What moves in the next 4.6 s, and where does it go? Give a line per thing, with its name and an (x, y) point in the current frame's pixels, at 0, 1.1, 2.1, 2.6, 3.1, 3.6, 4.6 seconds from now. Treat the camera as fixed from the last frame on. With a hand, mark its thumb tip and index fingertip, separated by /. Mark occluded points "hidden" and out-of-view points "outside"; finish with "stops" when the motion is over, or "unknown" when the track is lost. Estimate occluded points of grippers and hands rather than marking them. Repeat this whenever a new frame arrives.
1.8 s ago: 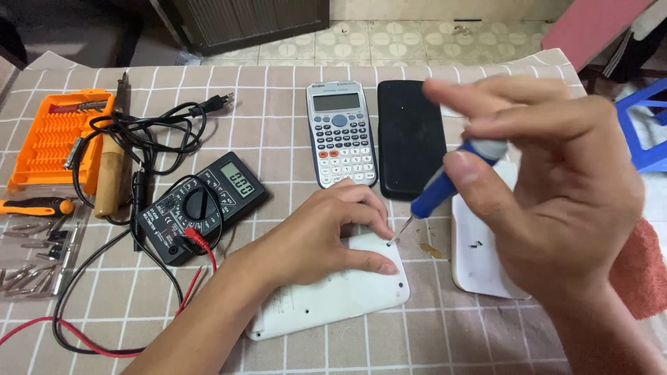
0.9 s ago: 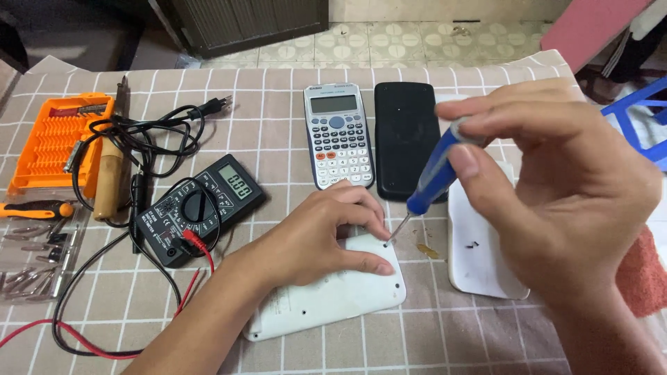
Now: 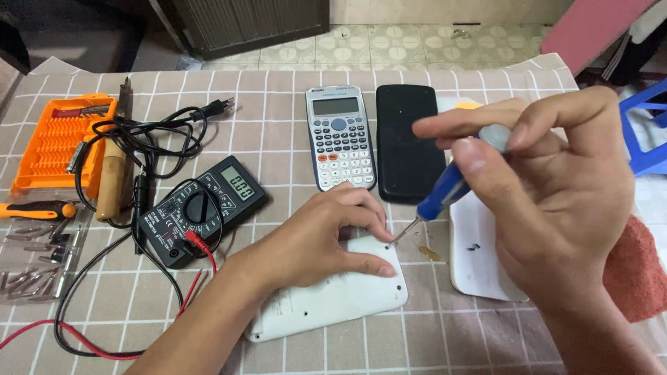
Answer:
blue and grey screwdriver: (444, 190) (440, 188) (447, 202) (438, 216) (429, 218) (422, 219) (419, 217)
right hand: (466, 139)/(524, 139) (477, 154)/(508, 141) (432, 202)/(503, 155) (442, 198)/(477, 178) (423, 194)/(455, 174) (411, 212)/(436, 175) (419, 215)/(432, 171)

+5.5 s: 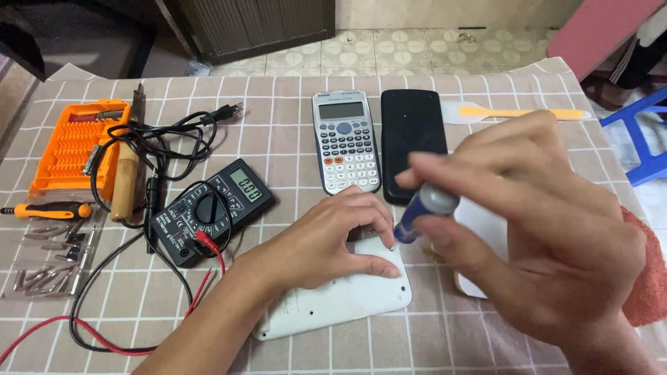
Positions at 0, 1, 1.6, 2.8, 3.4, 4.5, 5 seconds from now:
blue and grey screwdriver: (415, 218) (402, 234) (389, 258) (392, 248) hidden (394, 252) (395, 261)
left hand: (395, 279)/(392, 251) (396, 275)/(399, 240) (388, 266)/(381, 244) (390, 274)/(389, 250) (394, 278)/(399, 238) (395, 280)/(405, 231) (396, 275)/(412, 227)
right hand: (415, 217)/(424, 162) (395, 257)/(393, 245) (388, 280)/(379, 280) (394, 283)/(393, 254) (396, 266)/(396, 247) (404, 256)/(387, 227) (390, 281)/(364, 233)

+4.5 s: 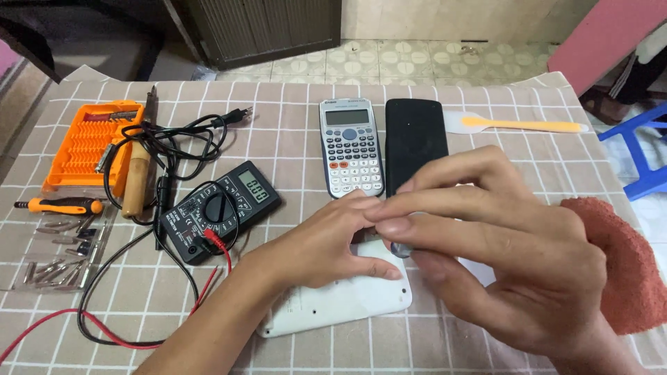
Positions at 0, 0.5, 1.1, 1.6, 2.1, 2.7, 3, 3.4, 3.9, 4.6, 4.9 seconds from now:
blue and grey screwdriver: (401, 248) (403, 256) (416, 250) (414, 230) (451, 188) (448, 206) (442, 224) (452, 204) (441, 228) (473, 205) (528, 241)
left hand: (399, 280)/(409, 233) (400, 275)/(416, 229) (399, 276)/(404, 238) (399, 277)/(394, 251) (398, 279)/(393, 255) (399, 280)/(393, 253) (398, 283)/(396, 249) (398, 282)/(393, 253) (398, 284)/(395, 245) stops
right hand: (411, 252)/(395, 224) (397, 275)/(374, 229) (391, 257)/(390, 229) (425, 237)/(399, 211) (483, 172)/(474, 102) (410, 218)/(413, 217) (419, 237)/(406, 242) (418, 212)/(405, 206) (411, 246)/(405, 244) (447, 211)/(437, 217) (501, 247)/(493, 254)

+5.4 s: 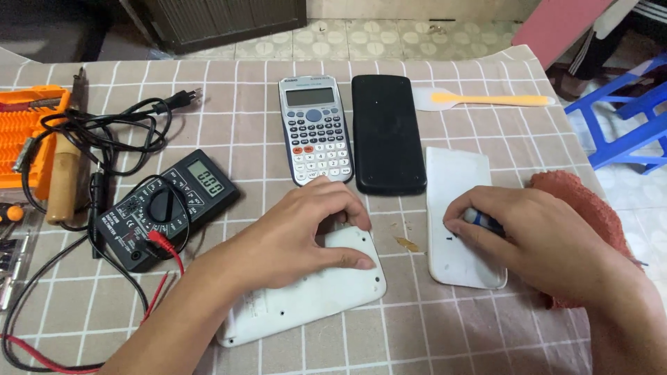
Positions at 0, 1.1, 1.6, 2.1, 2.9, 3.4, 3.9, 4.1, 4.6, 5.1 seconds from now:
blue and grey screwdriver: (484, 220) (444, 155) (455, 176) (441, 182) (430, 189) (452, 177) (445, 144) (435, 147) (430, 149) (417, 150)
white-backed calculator: (304, 288) (319, 290) (330, 299) (336, 297) stops
left hand: (372, 269)/(364, 238) (359, 224)/(351, 207) (370, 259)/(342, 220) (369, 254)/(340, 220) (370, 258)/(350, 213) (374, 256)/(348, 216) (374, 253)/(357, 222) stops
right hand: (453, 222)/(454, 233) (448, 104)/(459, 68) (465, 120)/(435, 96) (443, 134)/(420, 107) (428, 139)/(403, 116) (458, 124)/(439, 95) (481, 100)/(507, 60) (470, 109)/(501, 64) (456, 110)/(490, 67) (434, 127)/(456, 67)

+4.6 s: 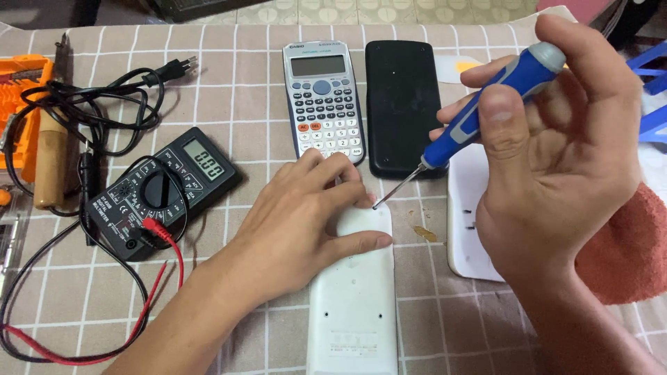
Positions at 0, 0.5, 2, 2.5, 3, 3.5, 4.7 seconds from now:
blue and grey screwdriver: (464, 131) (449, 132) (440, 153) (430, 159) (429, 160) (432, 157) (437, 155)
white-backed calculator: (351, 289) (351, 290) (358, 300) stops
left hand: (389, 246)/(369, 212) (389, 247)/(370, 213) (389, 255)/(365, 222) stops
right hand: (502, 82)/(552, 25) (472, 103)/(508, 25) (476, 90)/(449, 49) (472, 97)/(455, 66) (469, 98)/(453, 67) (475, 92)/(459, 66) (478, 113)/(453, 87)

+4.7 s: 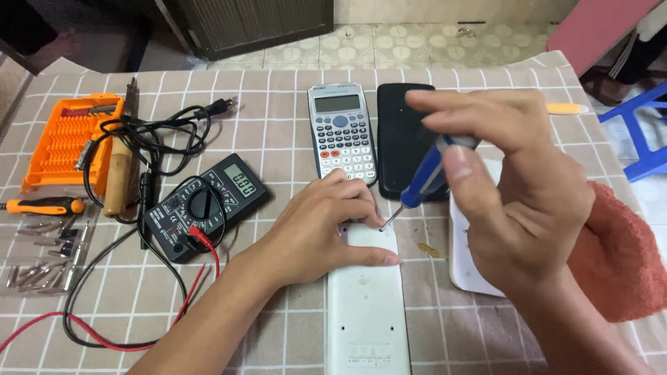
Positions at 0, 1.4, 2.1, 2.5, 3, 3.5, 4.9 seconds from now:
blue and grey screwdriver: (425, 177) (420, 174) (417, 171) (415, 177) (411, 173) (412, 176) (385, 167)
left hand: (395, 267)/(374, 239) (395, 270)/(392, 240) (395, 268)/(392, 239) (397, 264)/(389, 241) (383, 261)/(385, 235) (384, 261)/(385, 236) (398, 258)/(390, 237)
right hand: (453, 147)/(436, 129) (430, 125)/(453, 88) (441, 136)/(434, 106) (440, 141)/(434, 114) (432, 125)/(425, 104) (436, 127)/(437, 111) (384, 169)/(377, 128)

